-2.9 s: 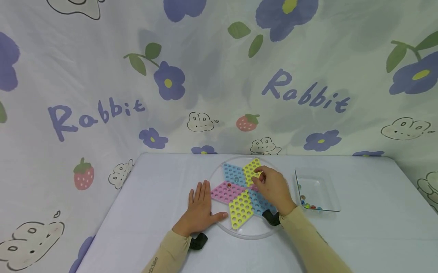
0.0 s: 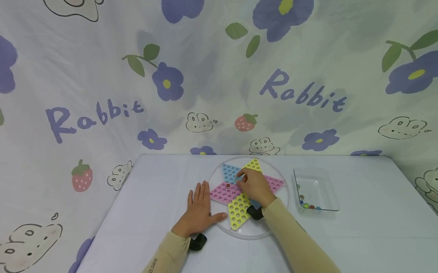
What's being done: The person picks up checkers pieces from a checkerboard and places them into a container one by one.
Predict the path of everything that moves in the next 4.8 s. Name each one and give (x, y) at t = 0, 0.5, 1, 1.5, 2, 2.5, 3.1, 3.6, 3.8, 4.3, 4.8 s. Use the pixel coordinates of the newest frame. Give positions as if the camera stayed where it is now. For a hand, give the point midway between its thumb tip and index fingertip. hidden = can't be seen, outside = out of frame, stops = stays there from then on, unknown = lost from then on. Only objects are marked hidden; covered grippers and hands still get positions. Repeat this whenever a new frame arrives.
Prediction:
clear teal glass marble: (237, 179) (241, 178) (249, 177) (261, 178) (273, 181) (289, 187) (302, 191) (302, 192) (301, 191) (306, 188) (311, 185)
right hand: (230, 180) (232, 180) (241, 180) (255, 181) (267, 184) (283, 189) (296, 192) (296, 194) (294, 194) (294, 186) (283, 179)

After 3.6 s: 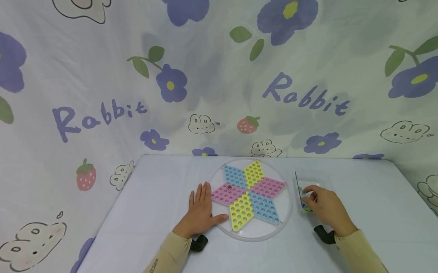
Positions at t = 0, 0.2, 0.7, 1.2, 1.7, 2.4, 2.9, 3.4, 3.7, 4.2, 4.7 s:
clear teal glass marble: (304, 195) (303, 194) (308, 191) (313, 188) (319, 184) stops
right hand: (297, 197) (295, 196) (296, 188) (285, 182) (269, 179) (250, 179) (237, 181) (228, 183) (223, 184) (221, 187) (221, 190)

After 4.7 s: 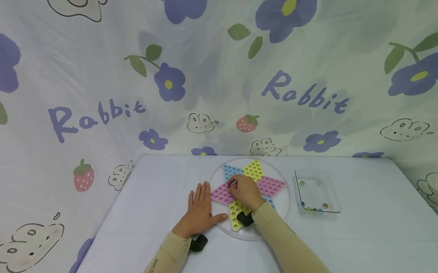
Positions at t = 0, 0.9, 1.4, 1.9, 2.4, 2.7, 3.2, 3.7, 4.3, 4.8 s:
red glass marble: (229, 185) (230, 185) (232, 185) (240, 184) (248, 183) (253, 184) (267, 185) (283, 185) (302, 190) (308, 192)
right hand: (220, 189) (222, 188) (225, 187) (231, 186) (240, 186) (246, 187) (261, 187) (277, 188) (296, 193) (300, 194)

